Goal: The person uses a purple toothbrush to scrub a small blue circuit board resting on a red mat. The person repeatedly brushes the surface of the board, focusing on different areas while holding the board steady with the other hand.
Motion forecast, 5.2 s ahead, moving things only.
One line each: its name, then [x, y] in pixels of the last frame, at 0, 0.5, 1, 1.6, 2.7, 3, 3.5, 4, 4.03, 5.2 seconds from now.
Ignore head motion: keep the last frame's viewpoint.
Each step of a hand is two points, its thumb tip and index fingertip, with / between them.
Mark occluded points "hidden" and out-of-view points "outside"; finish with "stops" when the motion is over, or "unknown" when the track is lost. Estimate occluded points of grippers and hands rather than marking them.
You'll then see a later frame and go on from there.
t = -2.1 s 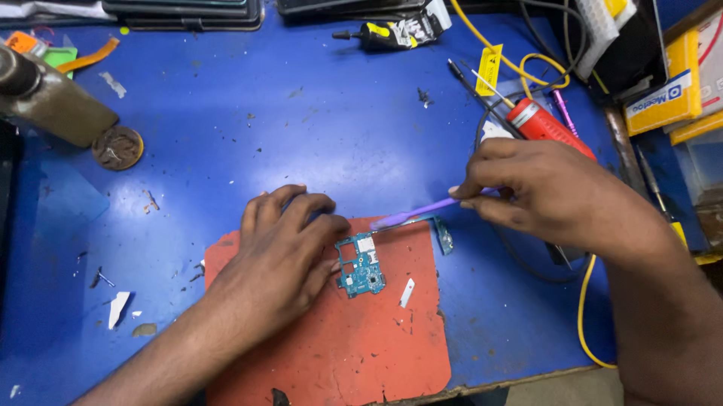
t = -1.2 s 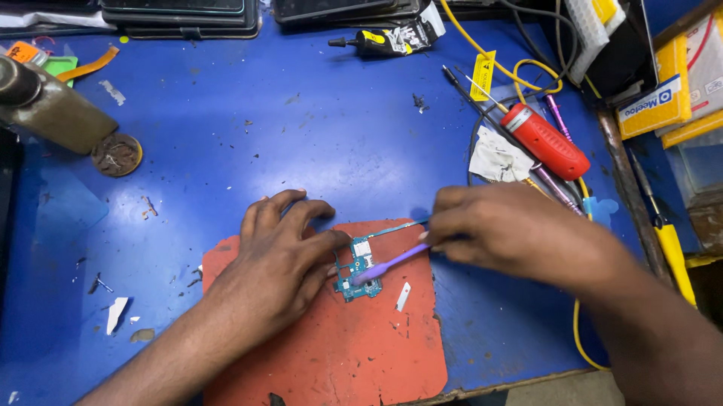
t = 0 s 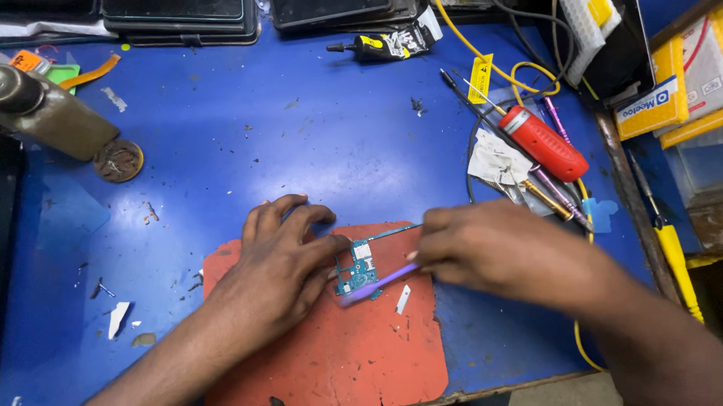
purple toothbrush: [404, 271] [387, 277] [418, 258] [411, 240] [405, 241] [400, 252] [378, 276] [391, 249] [386, 255] [395, 244]
small blue circuit board: [358, 273] [358, 273] [359, 275] [361, 280] [362, 301] stops
left hand: [327, 271]/[348, 246] [329, 272]/[347, 247] [332, 273]/[348, 247] [334, 277]/[350, 255] [337, 288]/[360, 274] [338, 285]/[362, 273] [336, 286]/[362, 270] [335, 284]/[361, 272] [335, 285]/[361, 273] [336, 282]/[361, 267]
right hand: [431, 279]/[420, 267] [425, 284]/[405, 265] [434, 273]/[413, 256] [443, 233]/[430, 221] [426, 223]/[403, 228] [426, 235]/[400, 243] [413, 259]/[401, 253] [422, 230]/[397, 234] [418, 242]/[396, 241] [416, 237]/[395, 238]

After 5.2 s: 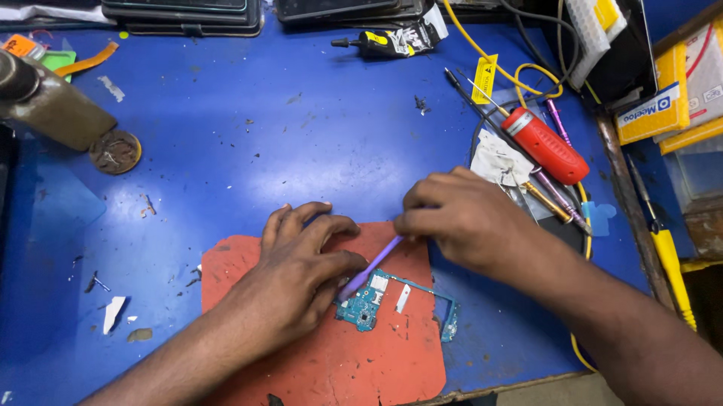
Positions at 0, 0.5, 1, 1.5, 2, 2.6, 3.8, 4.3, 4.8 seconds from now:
purple toothbrush: [393, 245] [377, 275] [386, 276] [406, 254] [392, 285] [387, 278] [413, 234] [402, 250] [414, 235]
right hand: [414, 238]/[393, 239] [424, 267]/[395, 262] [423, 253]/[404, 254] [430, 236]/[405, 240] [428, 264]/[407, 266] [430, 248]/[403, 254] [423, 221]/[409, 219] [439, 236]/[411, 236] [444, 220]/[420, 216]

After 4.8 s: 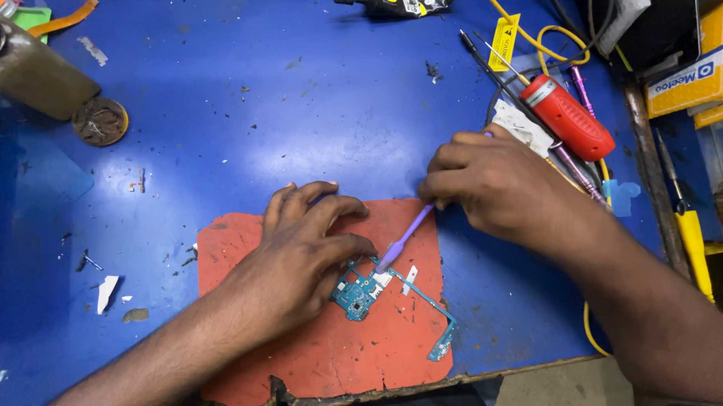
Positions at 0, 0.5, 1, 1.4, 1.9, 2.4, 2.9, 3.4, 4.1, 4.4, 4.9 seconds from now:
purple toothbrush: [424, 214] [429, 217] [418, 230] [425, 218] [421, 214] [434, 181] [426, 206] [412, 228] [413, 234] [404, 232] [419, 210]
small blue circuit board: [363, 289] [366, 287] [367, 288] [366, 290] [364, 292] [369, 271] [365, 278] [372, 288] stops
left hand: [339, 270]/[368, 256] [349, 284]/[365, 256] [347, 305]/[371, 258] [343, 306]/[366, 259] [345, 315]/[363, 253] [356, 263]/[347, 260] [367, 320]/[358, 240] [349, 301]/[367, 266] [351, 320]/[370, 262] [350, 321]/[365, 264] [349, 327]/[361, 260]
right hand: [456, 199]/[431, 194] [443, 206]/[441, 191] [433, 218]/[430, 214] [428, 207]/[429, 207] [439, 201]/[441, 186] [452, 169]/[462, 151] [444, 194]/[447, 180] [423, 218]/[415, 221] [436, 226]/[419, 230] [431, 219]/[421, 222] [432, 206]/[418, 205]

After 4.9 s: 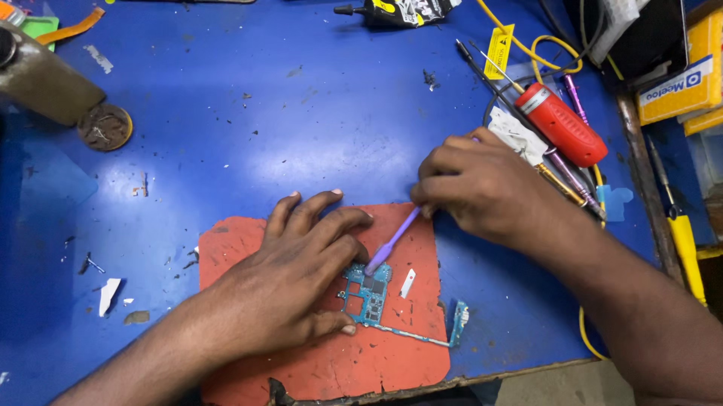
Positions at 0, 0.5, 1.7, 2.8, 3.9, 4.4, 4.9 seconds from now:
purple toothbrush: [413, 215] [397, 250] [393, 268] [398, 262] [411, 229] [398, 264] [394, 249]
right hand: [426, 211]/[412, 211] [429, 239]/[416, 241] [425, 252]/[406, 248] [433, 253]/[414, 248] [432, 222]/[410, 223] [425, 253]/[410, 251] [425, 236]/[416, 240]

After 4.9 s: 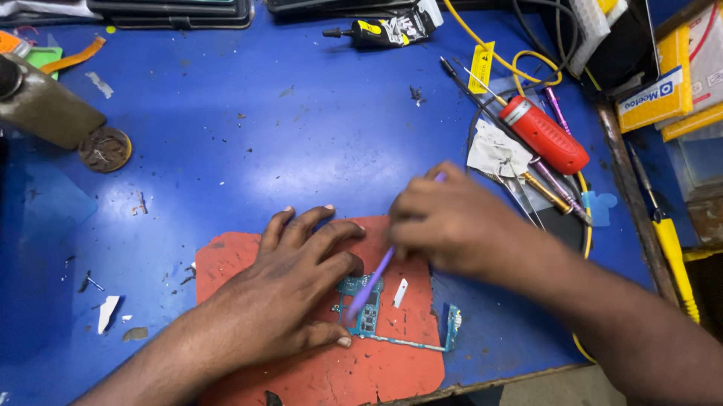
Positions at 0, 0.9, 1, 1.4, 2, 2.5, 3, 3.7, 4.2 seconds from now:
purple toothbrush: [387, 257] [405, 231] [385, 264] [396, 249] [388, 280] [405, 242] [390, 274] [398, 240] [381, 267]
right hand: [416, 244]/[408, 248] [424, 228]/[403, 230] [416, 247]/[393, 244] [425, 241]/[406, 242] [426, 261]/[405, 259] [423, 236]/[401, 237] [424, 262]/[403, 256] [419, 236]/[404, 239] [415, 250]/[394, 247]

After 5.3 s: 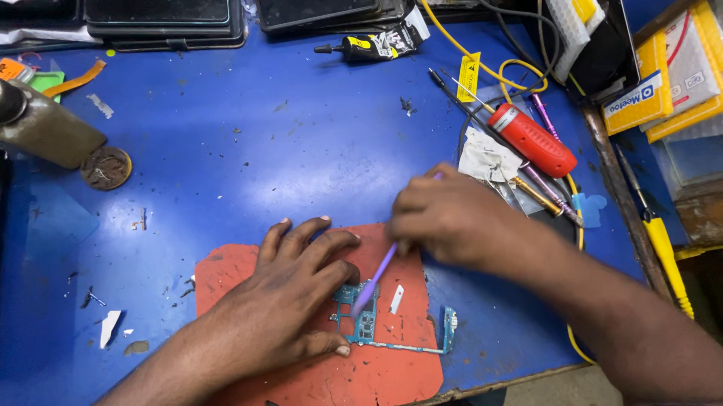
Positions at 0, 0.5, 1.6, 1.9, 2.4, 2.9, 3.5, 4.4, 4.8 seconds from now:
purple toothbrush: [391, 251] [383, 280] [397, 242] [406, 246] [399, 243] [396, 246] [374, 269] [375, 269] [400, 246]
left hand: [341, 355]/[350, 286] [341, 355]/[351, 281] [340, 355]/[351, 284] [342, 356]/[350, 284] [345, 356]/[342, 276] stops
right hand: [408, 245]/[397, 244] [415, 261]/[394, 259] [407, 244]/[403, 241] [415, 243]/[405, 239] [430, 239]/[408, 228] [432, 238]/[402, 243] [427, 253]/[394, 253] [436, 254]/[397, 248] [432, 236]/[398, 241]

